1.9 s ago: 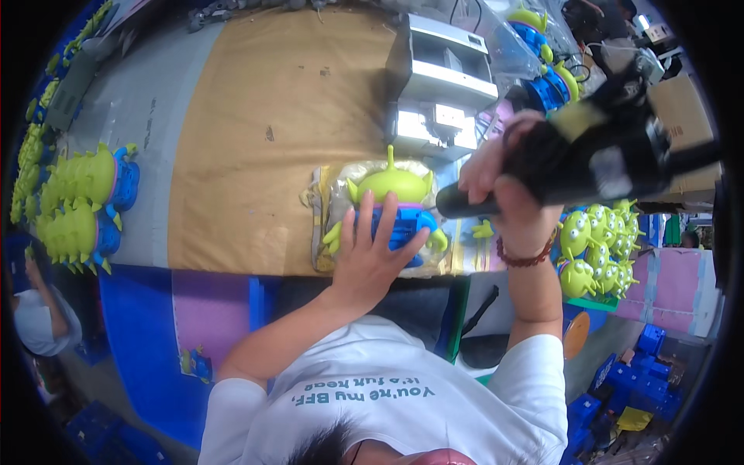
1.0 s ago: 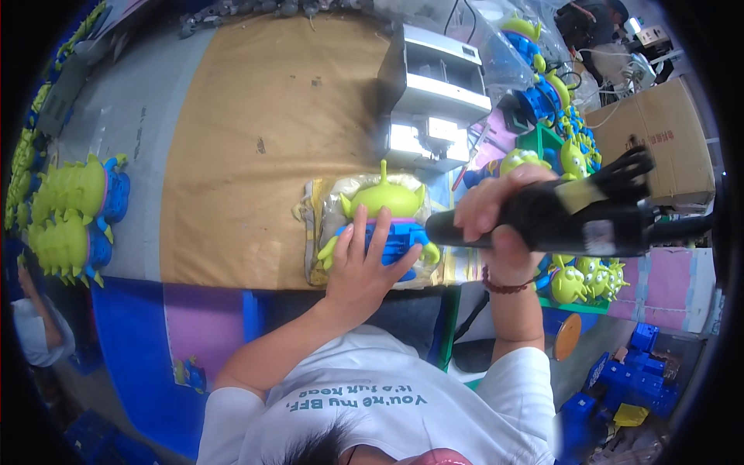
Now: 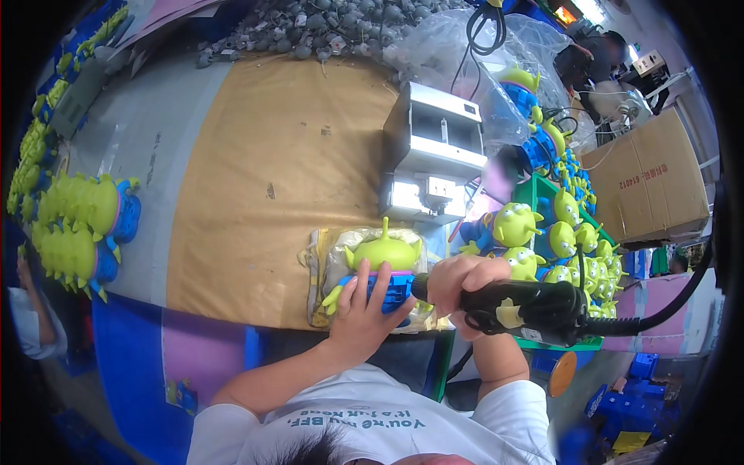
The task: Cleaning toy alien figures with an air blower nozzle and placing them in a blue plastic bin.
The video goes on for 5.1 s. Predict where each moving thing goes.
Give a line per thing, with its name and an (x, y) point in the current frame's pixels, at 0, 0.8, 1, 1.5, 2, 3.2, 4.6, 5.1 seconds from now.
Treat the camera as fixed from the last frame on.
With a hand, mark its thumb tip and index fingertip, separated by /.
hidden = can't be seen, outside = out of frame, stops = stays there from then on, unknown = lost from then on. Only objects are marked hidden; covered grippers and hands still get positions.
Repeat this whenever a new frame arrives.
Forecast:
black corded electric screwdriver: (511, 306) (546, 131) (500, 124) (485, 268) (433, 285) (469, 270) (512, 344) (508, 339)
left hand: (395, 312)/(412, 295) (347, 302)/(334, 267) (343, 310)/(338, 272) (343, 301)/(343, 272) (348, 303)/(346, 275) (364, 321)/(344, 275) stops
right hand: (448, 324)/(470, 286) (507, 127)/(509, 119) (478, 118)/(481, 107) (448, 283)/(456, 186) (386, 306)/(411, 264) (389, 288)/(410, 263) (439, 361)/(465, 327) (437, 360)/(454, 326)

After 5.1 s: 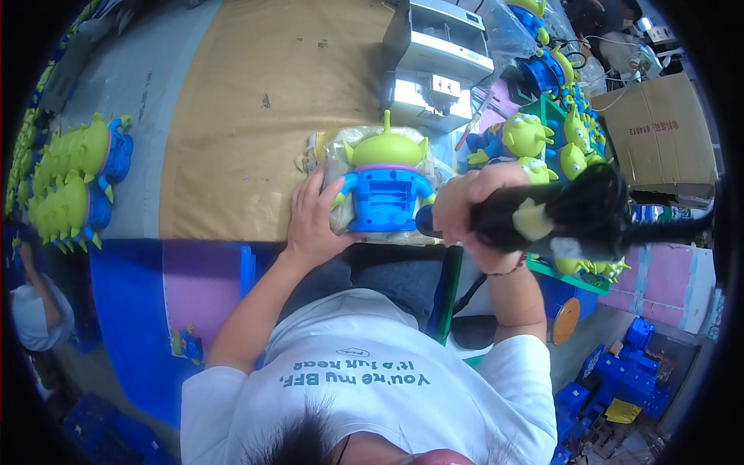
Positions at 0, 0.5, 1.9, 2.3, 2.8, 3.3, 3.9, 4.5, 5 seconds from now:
black corded electric screwdriver: (535, 217) (497, 23) (464, 223) (557, 223) (532, 188) (464, 122) (481, 149) (475, 224) (641, 250)
green and blue toy alien: (385, 177) (386, 179) (373, 184) (387, 182) (109, 207) (101, 206) stops
green and blue toy alien: (186, 345) (186, 345) (186, 345) (186, 345) (186, 345) (186, 345) (191, 340) (158, 310) (347, 232)
left hand: (361, 232)/(343, 181) (363, 231)/(345, 180) (367, 229)/(346, 179) (382, 197)/(358, 193) (131, 225)/(112, 225) (180, 302)/(161, 314) (199, 333)/(191, 354) (172, 336)/(167, 306) (302, 270)/(365, 227)
right hand: (452, 246)/(470, 200) (460, 26)/(459, 27) (393, 259)/(409, 198) (563, 252)/(559, 166) (561, 168)/(542, 139) (467, 90)/(444, 80) (503, 108)/(490, 109) (493, 202)/(475, 191) (622, 258)/(623, 200)

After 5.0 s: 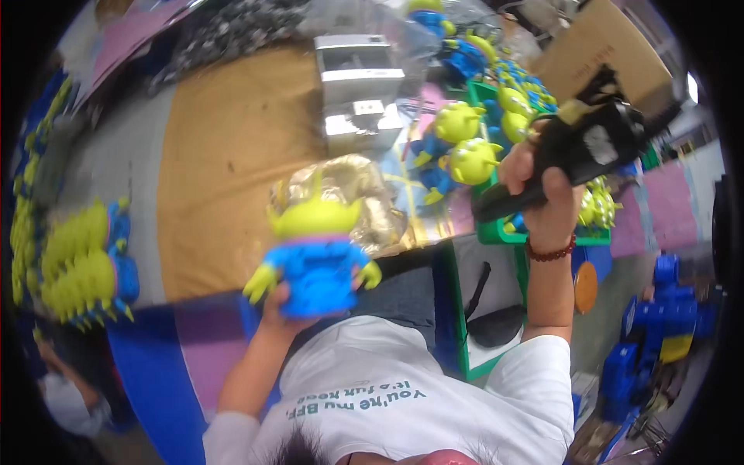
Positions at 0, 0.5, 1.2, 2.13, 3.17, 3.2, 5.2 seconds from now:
black corded electric screwdriver: (570, 157) (398, 26) (406, 78) (403, 148) (381, 42) (385, 48) (406, 34)
green and blue toy alien: (314, 253) (341, 207) stops
left hand: (279, 290)/(331, 247) (310, 271)/(333, 266) (354, 232)/(371, 207) (366, 235)/(373, 209) (312, 233)/(301, 213) (312, 233)/(301, 213) (338, 258)/(301, 218)
right hand: (547, 172)/(532, 125) (369, 27)/(365, 32) (389, 94)/(364, 65) (395, 195)/(382, 154) (369, 26)/(365, 34) (373, 25)/(367, 32) (383, 19)/(381, 20)

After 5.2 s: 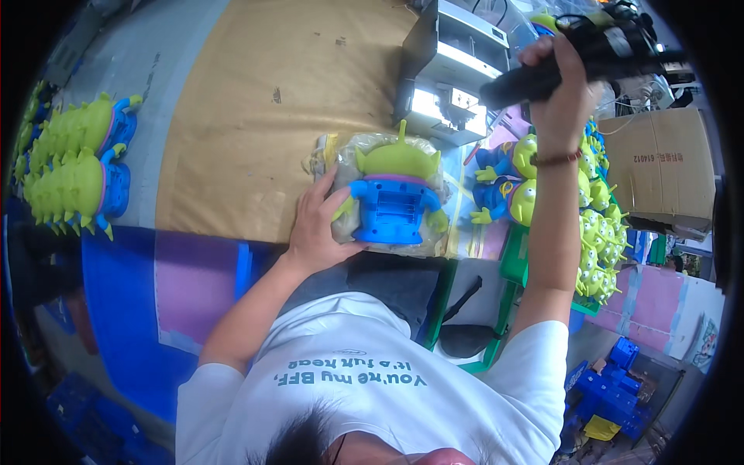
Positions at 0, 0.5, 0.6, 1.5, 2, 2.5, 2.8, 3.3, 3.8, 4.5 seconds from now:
black corded electric screwdriver: (564, 65) (573, 148) (573, 196) (536, 271) (597, 141) (545, 68) (547, 205) (482, 262) (480, 263) (575, 250)
green and blue toy alien: (394, 188) (406, 201) (406, 203) (373, 215) (392, 199) (388, 194) (375, 203) (345, 209) (328, 244) (115, 155)
left hand: (365, 240)/(347, 189) (367, 236)/(346, 187) (365, 237)/(345, 187) (369, 239)/(351, 189) (366, 240)/(348, 189) (365, 238)/(347, 191) (367, 238)/(348, 188) (372, 242)/(353, 190) (360, 213)/(349, 185) (180, 143)/(171, 143)
right hand: (552, 35)/(545, 31) (564, 137)/(541, 100) (569, 205)/(546, 133) (497, 305)/(509, 243) (592, 135)/(576, 114) (540, 41)/(523, 38) (535, 240)/(504, 132) (425, 304)/(441, 230) (438, 295)/(438, 224) (611, 246)/(601, 211)

